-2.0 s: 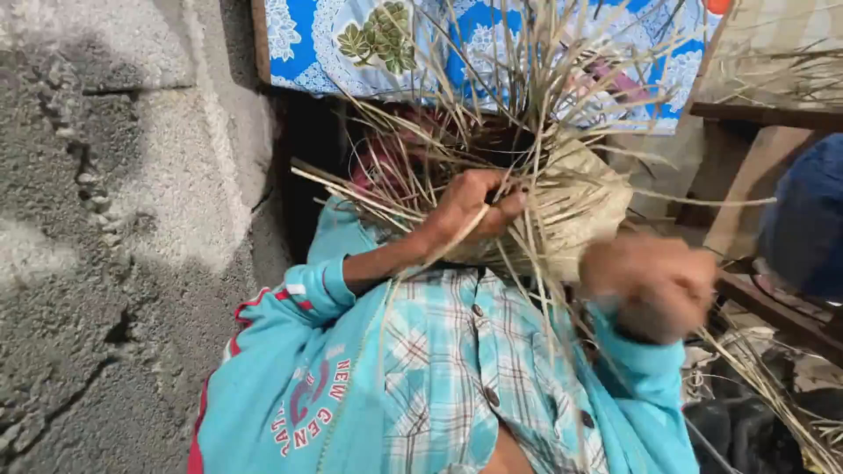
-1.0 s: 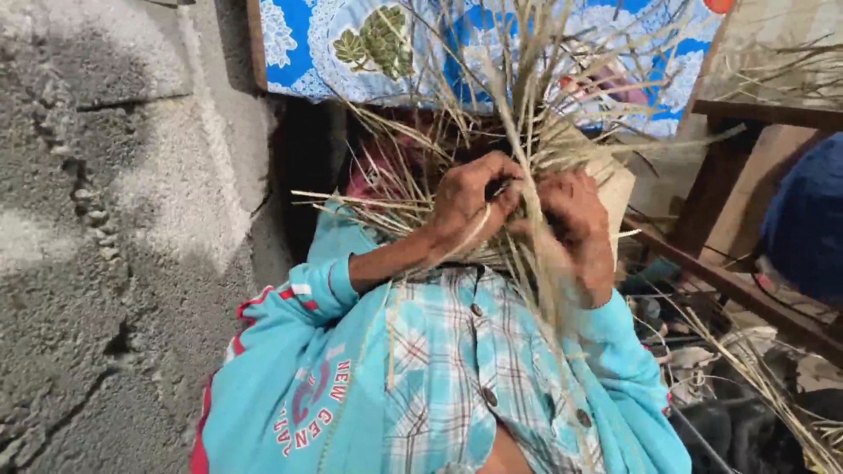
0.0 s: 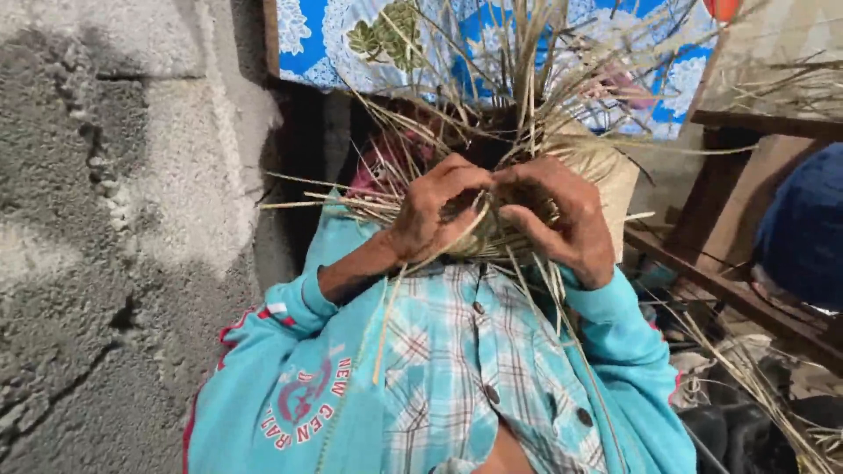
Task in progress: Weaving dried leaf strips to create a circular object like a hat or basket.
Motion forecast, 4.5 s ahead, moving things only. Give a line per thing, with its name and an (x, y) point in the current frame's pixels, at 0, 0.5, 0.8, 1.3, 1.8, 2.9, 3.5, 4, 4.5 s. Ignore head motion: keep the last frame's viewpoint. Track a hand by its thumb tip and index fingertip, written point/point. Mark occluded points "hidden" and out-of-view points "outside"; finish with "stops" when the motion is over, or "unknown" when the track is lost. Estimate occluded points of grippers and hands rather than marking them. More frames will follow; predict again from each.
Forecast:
left hand: (477, 194)/(495, 182) (457, 201)/(450, 229) (454, 192)/(475, 184) (483, 182)/(482, 183) (496, 212)/(496, 201) (502, 207)/(493, 216) (505, 206)/(505, 214) (508, 205)/(507, 210) (514, 206)/(503, 211)
right hand: (497, 210)/(497, 179) (493, 201)/(487, 184) (489, 202)/(487, 190) (490, 201)/(483, 193) (506, 198)/(499, 191) (632, 180)/(620, 185) (516, 206)/(521, 199) (530, 199)/(513, 199) (531, 222)/(527, 215)

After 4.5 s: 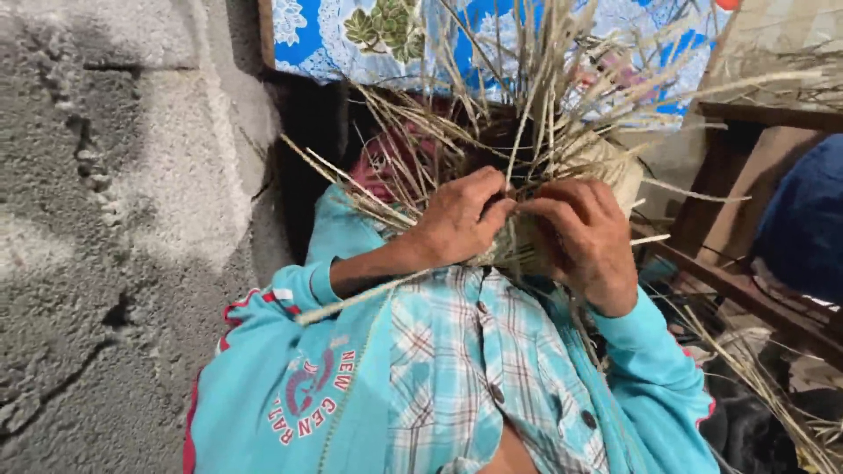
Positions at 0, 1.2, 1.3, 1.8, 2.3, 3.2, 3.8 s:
left hand: (513, 198)/(503, 203) (517, 200)/(514, 210) (518, 200)/(513, 214) (517, 201)/(515, 210) (526, 197)/(526, 202) (532, 205)/(536, 211) (535, 203)/(541, 214)
right hand: (531, 214)/(527, 207) (534, 224)/(533, 225) (532, 237)/(529, 234) (536, 198)/(529, 188) (557, 212)/(552, 194) (543, 221)/(539, 211) (544, 224)/(543, 213)

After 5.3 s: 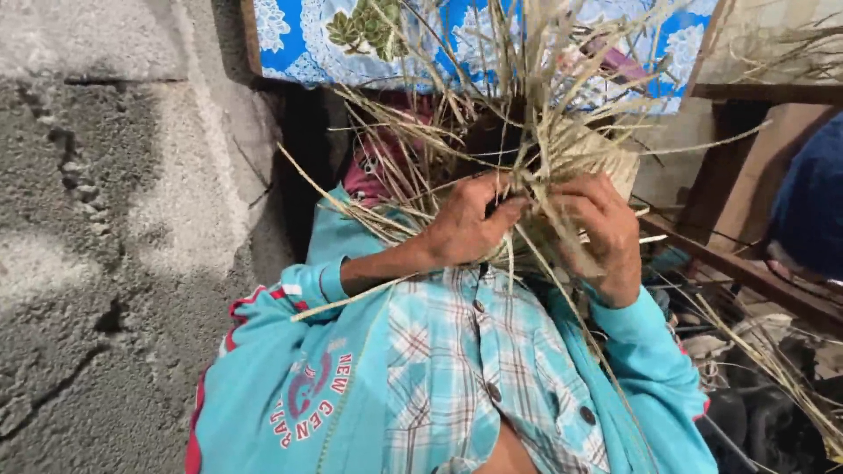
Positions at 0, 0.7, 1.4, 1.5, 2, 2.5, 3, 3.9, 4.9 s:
left hand: (524, 201)/(527, 202) (524, 203)/(517, 217) (530, 202)/(542, 206) (537, 209)/(541, 215) (534, 210)/(534, 224) (540, 213)/(547, 211) (536, 221)/(532, 229) (528, 190)/(521, 203) (522, 196)/(512, 204)
right hand: (543, 223)/(543, 203) (542, 189)/(545, 184) (542, 230)/(543, 227) (541, 232)/(538, 231) (558, 221)/(555, 205) (555, 211)/(543, 212) (540, 218)/(557, 214) (683, 291)/(629, 296) (523, 205)/(528, 189)

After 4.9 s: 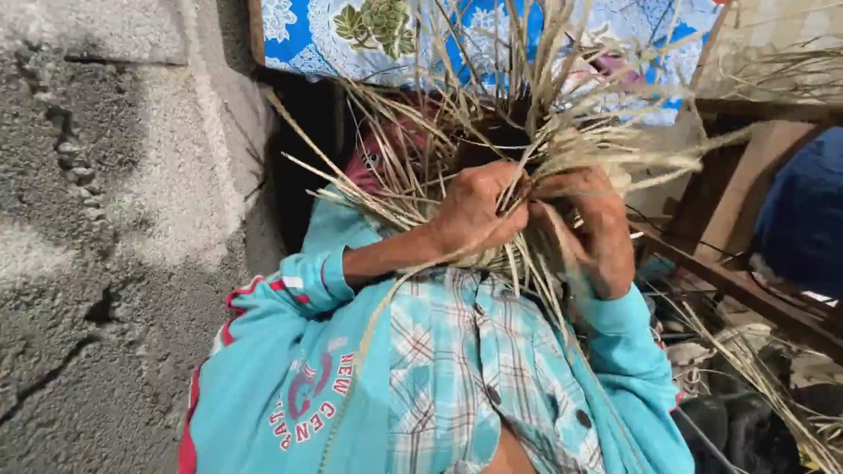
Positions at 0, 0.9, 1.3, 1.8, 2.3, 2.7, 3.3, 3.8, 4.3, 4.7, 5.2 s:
left hand: (530, 197)/(521, 205) (519, 187)/(505, 189) (501, 205)/(498, 204) (519, 214)/(519, 194) (479, 221)/(490, 191) (468, 193)/(477, 157) (531, 167)/(520, 193) (527, 209)/(506, 221) (523, 231)/(492, 222) (486, 202)/(484, 204) (484, 214)/(497, 211)
right hand: (533, 206)/(538, 189) (512, 245)/(505, 222) (505, 192)/(480, 162) (534, 193)/(462, 130) (501, 242)/(499, 212) (500, 247)/(481, 241) (539, 182)/(557, 163) (463, 112)/(478, 124) (504, 102)/(499, 100) (541, 209)/(539, 197) (509, 265)/(493, 260)

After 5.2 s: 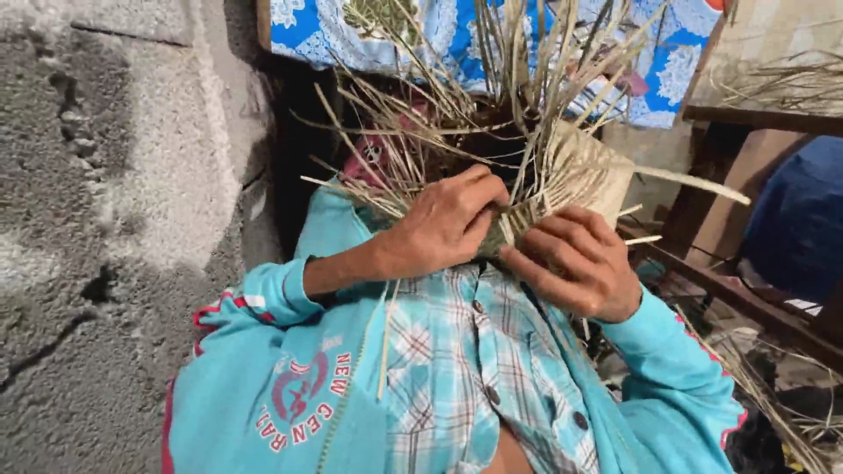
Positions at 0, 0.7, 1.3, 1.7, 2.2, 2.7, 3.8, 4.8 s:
left hand: (493, 207)/(507, 204) (510, 220)/(509, 217) (522, 226)/(520, 220) (513, 214)/(509, 222) (518, 211)/(516, 219) (517, 212)/(520, 220) (525, 210)/(523, 215) (527, 197)/(524, 202)
right hand: (519, 257)/(503, 251) (530, 254)/(510, 247) (542, 222)/(541, 217) (598, 178)/(613, 177) (552, 211)/(544, 202) (536, 221)/(530, 218) (532, 193)/(524, 191) (537, 220)/(533, 215)

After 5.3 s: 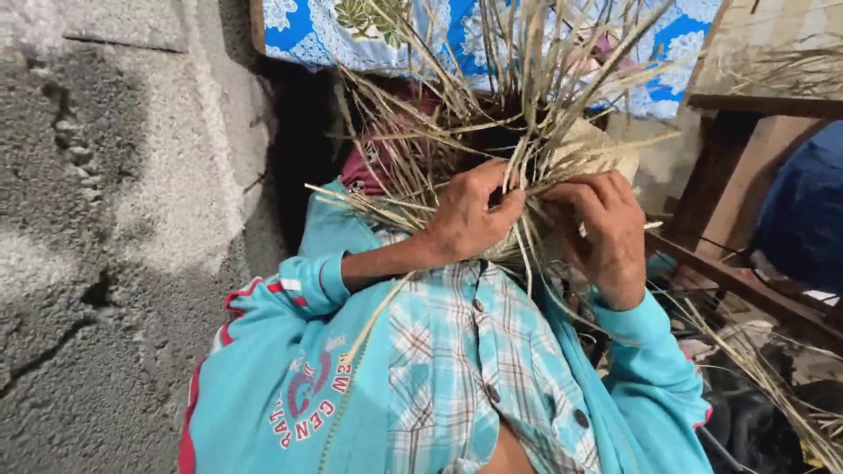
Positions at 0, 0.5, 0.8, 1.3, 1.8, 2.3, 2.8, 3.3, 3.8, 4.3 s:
partly woven dried-leaf basket: (535, 184) (536, 185) (539, 185) (541, 182) (541, 184) (543, 184) (543, 182) (545, 179) (553, 178) (538, 180)
left hand: (520, 189)/(518, 195) (528, 205)/(531, 202) (534, 211)/(532, 210) (532, 193)/(524, 207) (540, 187)/(529, 201) (539, 186)/(526, 200) (541, 186)/(536, 198) (538, 202)/(538, 207) (556, 188)/(540, 202) (539, 175)/(525, 188)
right hand: (549, 204)/(545, 195) (544, 227)/(532, 220) (551, 222)/(542, 192) (553, 186)/(545, 178) (558, 208)/(554, 201) (550, 208)/(555, 197) (550, 213)/(552, 197) (544, 187)/(537, 182) (565, 180)/(571, 178) (544, 205)/(540, 199)

